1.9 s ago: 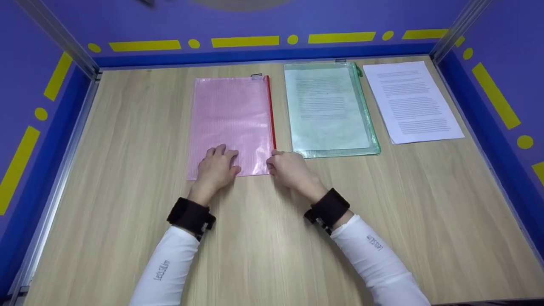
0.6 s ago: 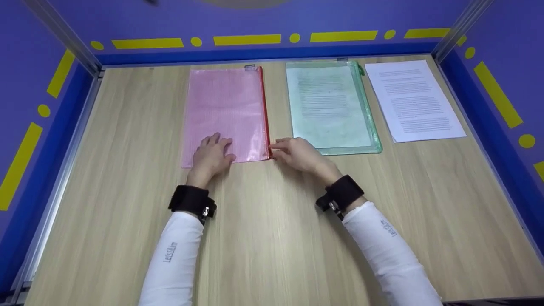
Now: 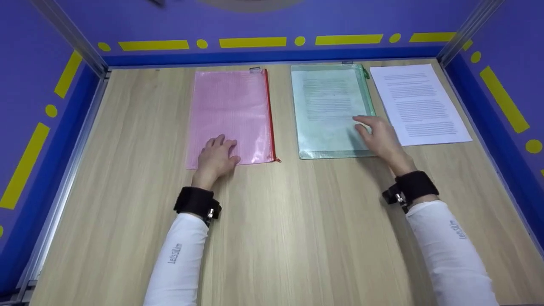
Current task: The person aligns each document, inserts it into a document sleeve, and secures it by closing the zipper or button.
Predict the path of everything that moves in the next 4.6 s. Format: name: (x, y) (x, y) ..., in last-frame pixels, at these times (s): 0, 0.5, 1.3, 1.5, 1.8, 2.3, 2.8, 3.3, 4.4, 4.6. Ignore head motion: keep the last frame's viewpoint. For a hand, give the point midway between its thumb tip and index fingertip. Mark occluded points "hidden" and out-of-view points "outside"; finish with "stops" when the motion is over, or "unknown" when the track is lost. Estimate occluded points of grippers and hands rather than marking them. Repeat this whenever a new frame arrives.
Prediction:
stack of printed white sheets: (419, 104) (419, 104) (419, 104) (419, 104) (419, 104) (419, 104) (420, 103) (421, 102) (396, 100) (376, 103)
right hand: (356, 125) (402, 128) (401, 132) (401, 133) (400, 133) (401, 133) (407, 128) (411, 130) (404, 124) (389, 125)

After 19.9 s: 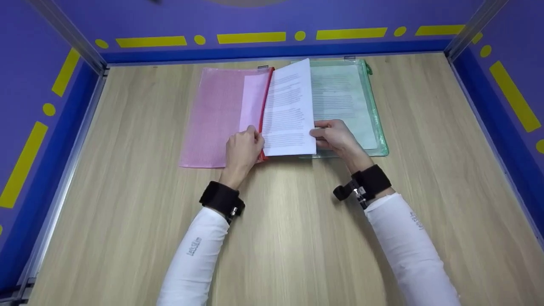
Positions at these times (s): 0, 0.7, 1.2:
stack of printed white sheets: (275, 112) (256, 113) (245, 114)
right hand: (312, 132) (293, 132) (284, 133)

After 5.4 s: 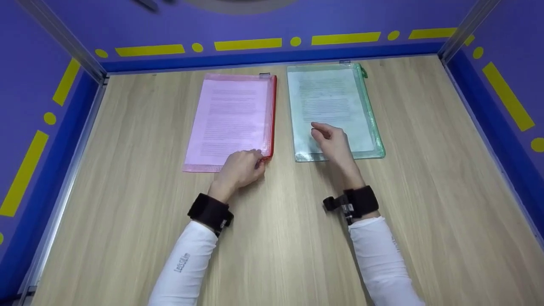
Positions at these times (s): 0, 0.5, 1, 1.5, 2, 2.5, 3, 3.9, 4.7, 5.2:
pink document sleeve with red zipper: (232, 122) (232, 120) (230, 117) (235, 119) (239, 120) (241, 121) (241, 121) (244, 122) (260, 117) (269, 116)
stack of printed white sheets: (230, 122) (230, 119) (229, 117) (235, 119) (239, 120) (241, 121) (240, 121) (244, 122) (259, 117) (267, 116)
left hand: (264, 168) (260, 152) (249, 132) (259, 139) (266, 144) (269, 145) (270, 147) (270, 147) (264, 143) (256, 140)
right hand: (314, 131) (313, 131) (310, 132) (296, 138) (277, 146) (274, 149) (276, 149) (283, 143) (307, 132) (322, 129)

